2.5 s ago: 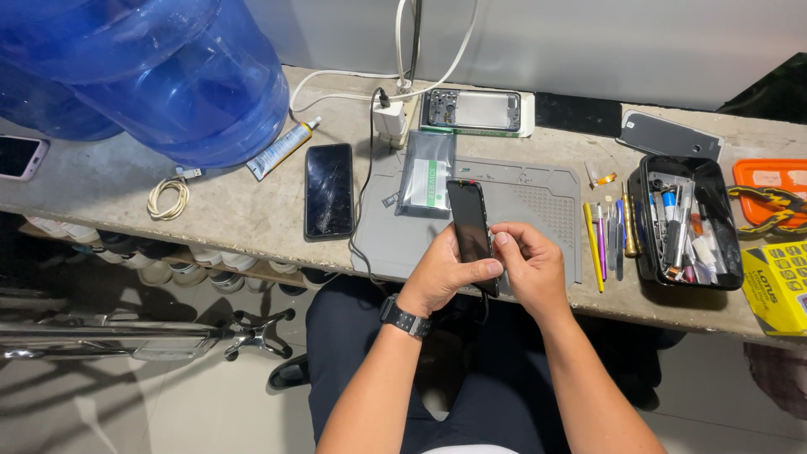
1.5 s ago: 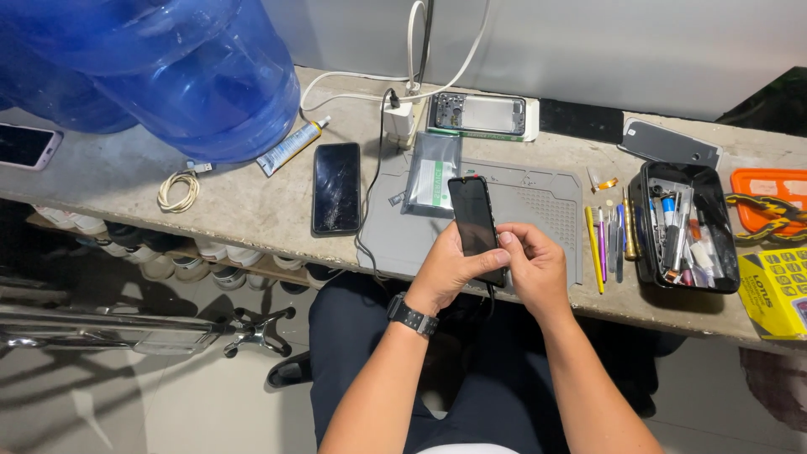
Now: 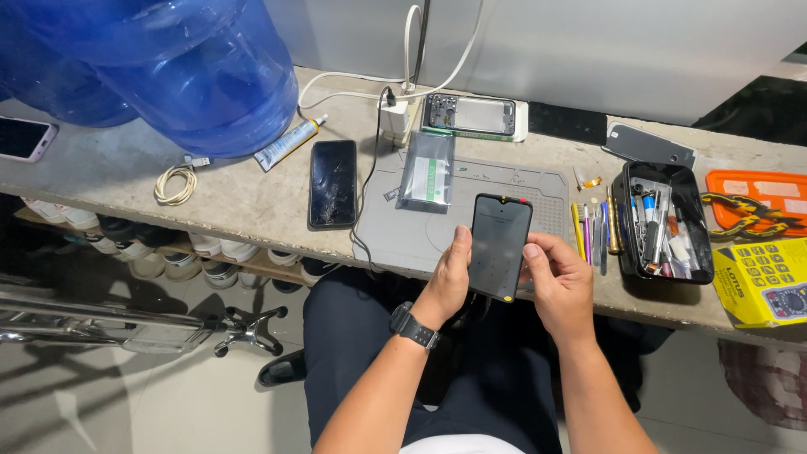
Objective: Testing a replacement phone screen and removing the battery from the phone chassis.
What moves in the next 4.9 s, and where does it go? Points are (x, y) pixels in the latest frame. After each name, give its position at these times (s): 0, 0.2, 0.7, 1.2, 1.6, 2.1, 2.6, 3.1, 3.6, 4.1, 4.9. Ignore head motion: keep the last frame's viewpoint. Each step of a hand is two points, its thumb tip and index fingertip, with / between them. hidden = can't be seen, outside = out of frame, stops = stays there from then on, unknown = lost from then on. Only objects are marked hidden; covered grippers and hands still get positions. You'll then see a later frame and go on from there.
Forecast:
black smartphone with red and yellow screen tabs: (498, 247) (499, 246) (503, 244) (501, 239) (496, 237) (496, 232) (493, 230) (478, 224) (481, 227) (477, 228) (477, 222)
left hand: (466, 231)/(481, 267) (468, 221)/(467, 261) (472, 222)/(504, 218) (469, 217)/(522, 233) (462, 215)/(517, 227) (463, 215)/(507, 221) (461, 214)/(509, 223) (445, 201)/(500, 220) (446, 198)/(500, 221) (444, 200)/(497, 223) (443, 202)/(491, 216)
right hand: (529, 243)/(520, 235) (532, 243)/(523, 234) (538, 235)/(525, 229) (533, 230)/(523, 223) (527, 230)/(518, 218) (510, 239)/(522, 216) (507, 235)/(515, 215) (516, 232)/(506, 214) (502, 237)/(497, 220) (503, 239)/(497, 223) (501, 247)/(495, 215)

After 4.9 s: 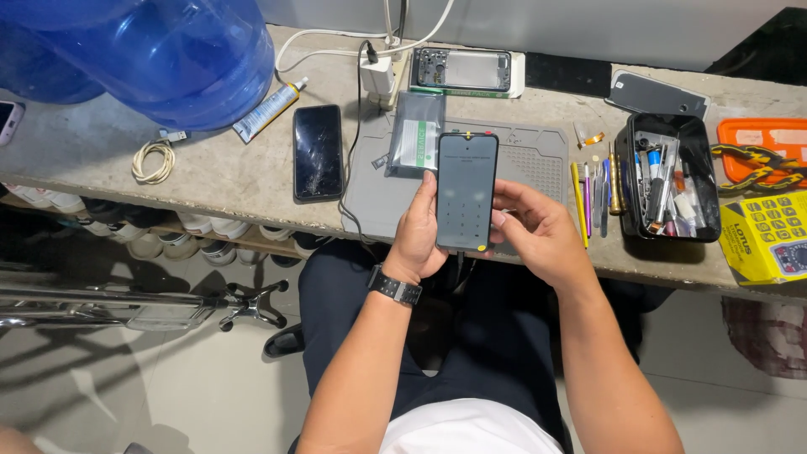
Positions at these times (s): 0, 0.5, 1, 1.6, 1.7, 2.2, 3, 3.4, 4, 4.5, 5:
black smartphone with red and yellow screen tabs: (465, 192) (461, 194) (469, 193) (485, 192) (484, 192) (480, 195) (477, 192) (480, 192) (475, 194) stops
left hand: (429, 172)/(480, 185) (427, 169)/(481, 189) (433, 180)/(480, 185) (431, 197)/(466, 199) (430, 198)/(466, 200) (443, 180)/(489, 179) (439, 181)/(480, 178) (433, 187)/(472, 186) (437, 180)/(480, 176) (437, 178)/(476, 172) (434, 178)/(473, 168)
right hand: (491, 217)/(485, 183) (484, 237)/(481, 185) (491, 234)/(488, 185) (477, 209)/(510, 169) (477, 210)/(511, 169) (498, 206)/(507, 174) (479, 218)/(507, 167) (474, 219)/(508, 168) (485, 219)/(502, 173) stops

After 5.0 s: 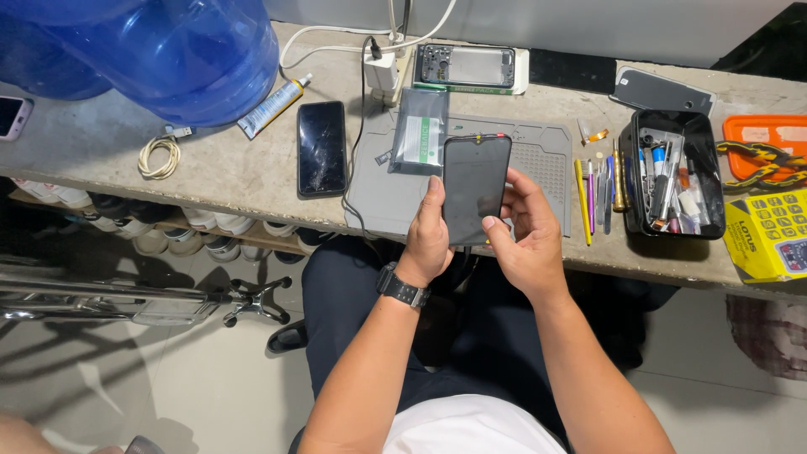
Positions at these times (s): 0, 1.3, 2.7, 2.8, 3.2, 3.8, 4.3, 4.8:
left hand: (437, 173)/(477, 164) (439, 166)/(489, 166) (445, 184)/(471, 180) (441, 187)/(467, 184) (446, 179)/(477, 177) (449, 171)/(486, 170) stops
right hand: (488, 220)/(501, 170) (478, 241)/(507, 163) (483, 197)/(512, 149) (476, 194)/(505, 150) (486, 198)/(505, 160) (477, 200)/(504, 154) (491, 206)/(507, 160) (476, 209)/(509, 155)

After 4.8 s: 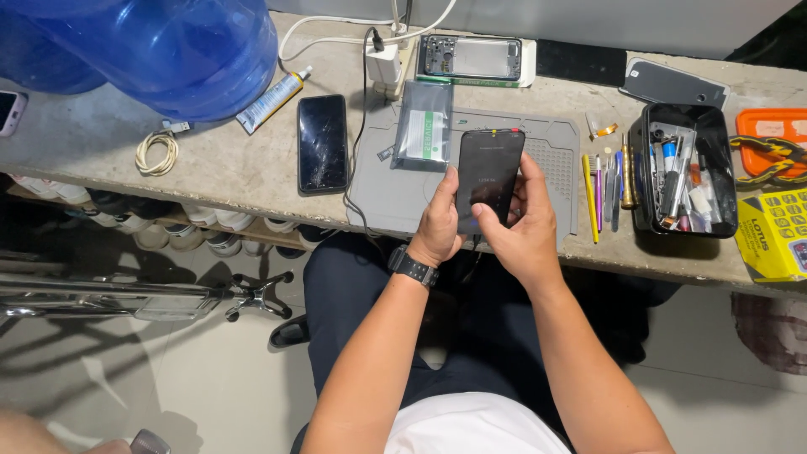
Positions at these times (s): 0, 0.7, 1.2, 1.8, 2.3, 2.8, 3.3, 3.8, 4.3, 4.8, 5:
right hand: (481, 206)/(516, 150) (480, 213)/(523, 149) (499, 219)/(514, 160) (498, 222)/(514, 158) (496, 223)/(513, 159) (497, 223)/(513, 159) (496, 222)/(512, 158) (482, 229)/(514, 155) (499, 221)/(517, 158) (498, 223)/(515, 160) (501, 208)/(528, 153)

